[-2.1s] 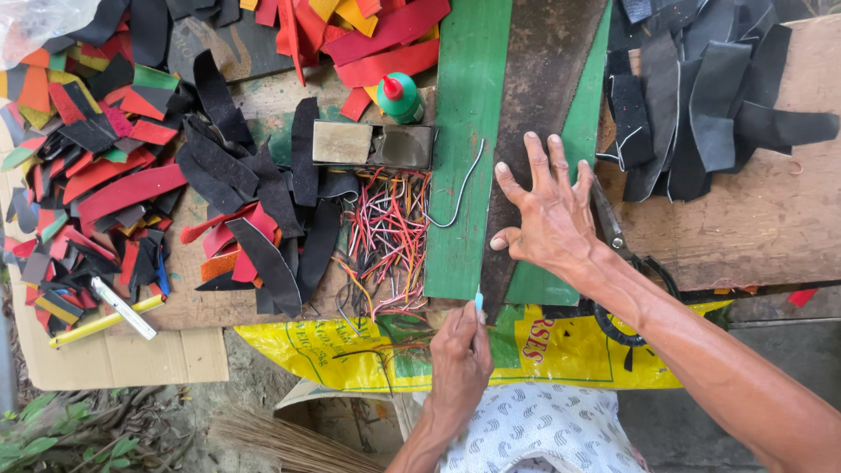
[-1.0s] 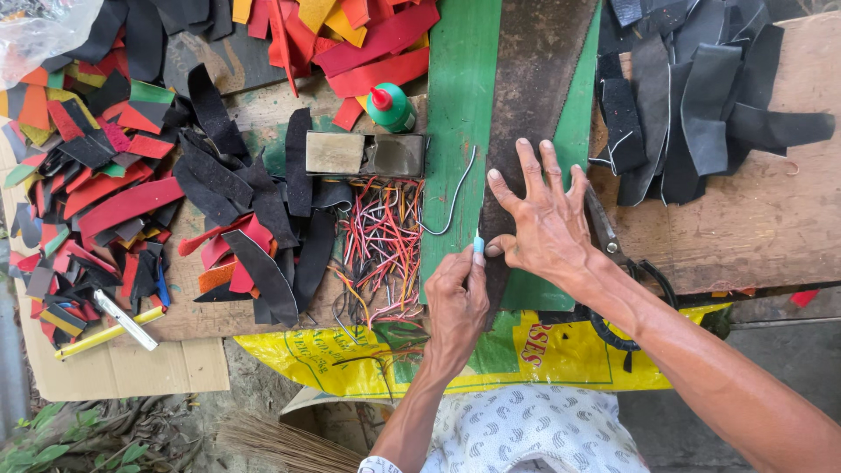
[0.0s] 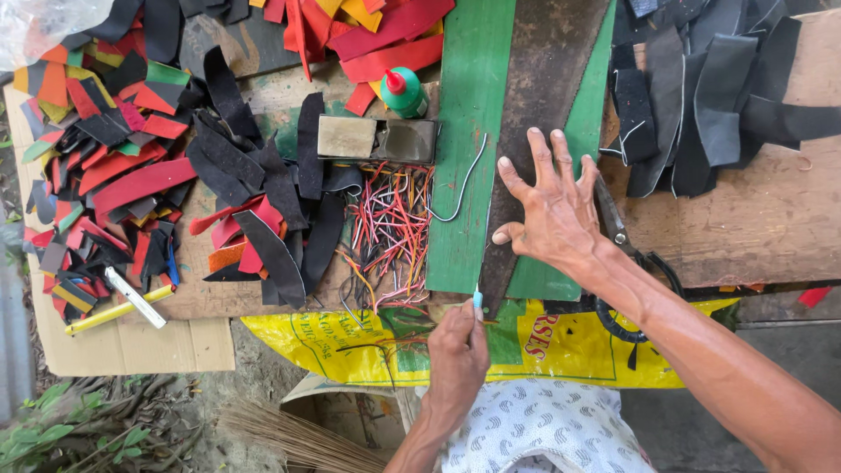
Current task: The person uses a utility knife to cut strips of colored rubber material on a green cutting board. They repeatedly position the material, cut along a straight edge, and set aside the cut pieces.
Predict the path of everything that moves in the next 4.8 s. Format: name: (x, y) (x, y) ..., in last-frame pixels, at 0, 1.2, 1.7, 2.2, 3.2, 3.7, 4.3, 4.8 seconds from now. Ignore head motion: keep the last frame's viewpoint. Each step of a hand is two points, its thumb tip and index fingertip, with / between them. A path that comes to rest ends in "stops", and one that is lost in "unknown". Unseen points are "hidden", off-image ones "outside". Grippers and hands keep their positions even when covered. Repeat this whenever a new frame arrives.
blue utility knife: (477, 304) (395, 243) (480, 272) (482, 277) (495, 179) (496, 178) (491, 216) (492, 184)
left hand: (475, 320)/(477, 307) (415, 239)/(402, 235) (479, 286)/(481, 274) (480, 293)/(482, 284) (493, 193)/(492, 178) (494, 191)/(496, 182) (492, 232)/(492, 218) (491, 197)/(491, 182)
right hand: (499, 243)/(503, 166) (496, 239)/(503, 162) (498, 239)/(504, 163) (498, 241)/(505, 164) (513, 223)/(510, 156) (519, 219)/(509, 152) (513, 224)/(509, 153) (515, 225)/(507, 156)

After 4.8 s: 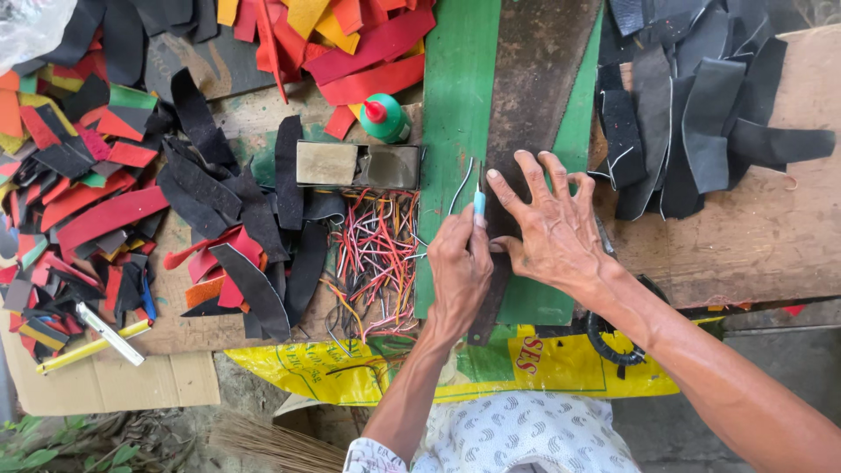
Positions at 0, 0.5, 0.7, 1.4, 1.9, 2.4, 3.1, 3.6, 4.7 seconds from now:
blue utility knife: (480, 205) (481, 197) (483, 203) (482, 201) (481, 200) (478, 267) (482, 201) (481, 197) (389, 311)
rusty saw blade: (530, 101) (530, 101) (530, 101) (530, 101) (530, 101) (530, 101) (530, 101) (530, 101) (507, 109)
left hand: (479, 219)/(478, 203) (482, 219)/(484, 207) (484, 224)/(486, 219) (481, 214)/(481, 200) (481, 215)/(484, 211) (477, 282)/(481, 269) (481, 215)/(481, 199) (480, 212)/(485, 203) (409, 310)/(394, 290)
right hand: (504, 245)/(494, 176) (507, 240)/(494, 171) (508, 241)/(495, 173) (506, 243)/(497, 175) (506, 243)/(495, 173) (500, 242)/(497, 171) (504, 243)/(497, 172) (505, 240)/(495, 170) (523, 209)/(528, 177)

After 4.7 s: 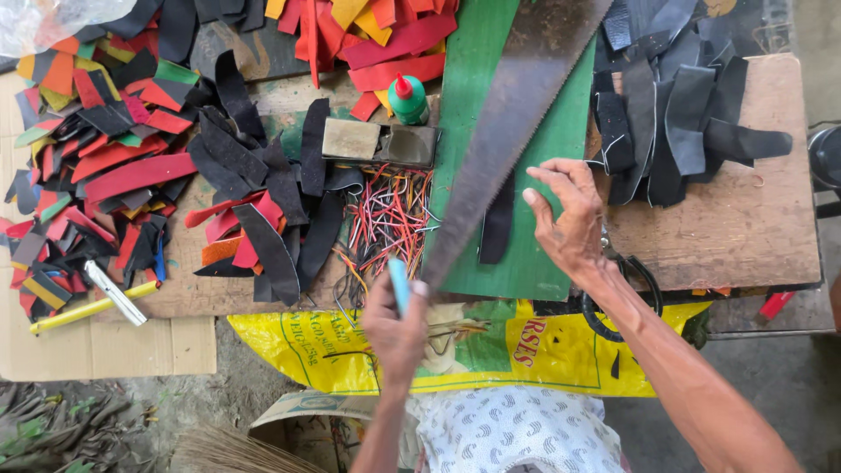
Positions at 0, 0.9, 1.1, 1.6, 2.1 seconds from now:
blue utility knife: (399, 282) (459, 247) (475, 262) (393, 289) (417, 311)
black rubber strip with white edge: (498, 217) (514, 280) (520, 262) (662, 108) (662, 108)
left hand: (419, 282)/(406, 265) (482, 256)/(467, 238) (506, 281)/(486, 252) (401, 290)/(406, 286) (408, 299)/(426, 308)
right hand: (527, 194)/(531, 166) (513, 260)/(511, 228) (523, 242)/(526, 213) (716, 107)/(757, 61) (395, 208)/(368, 190)

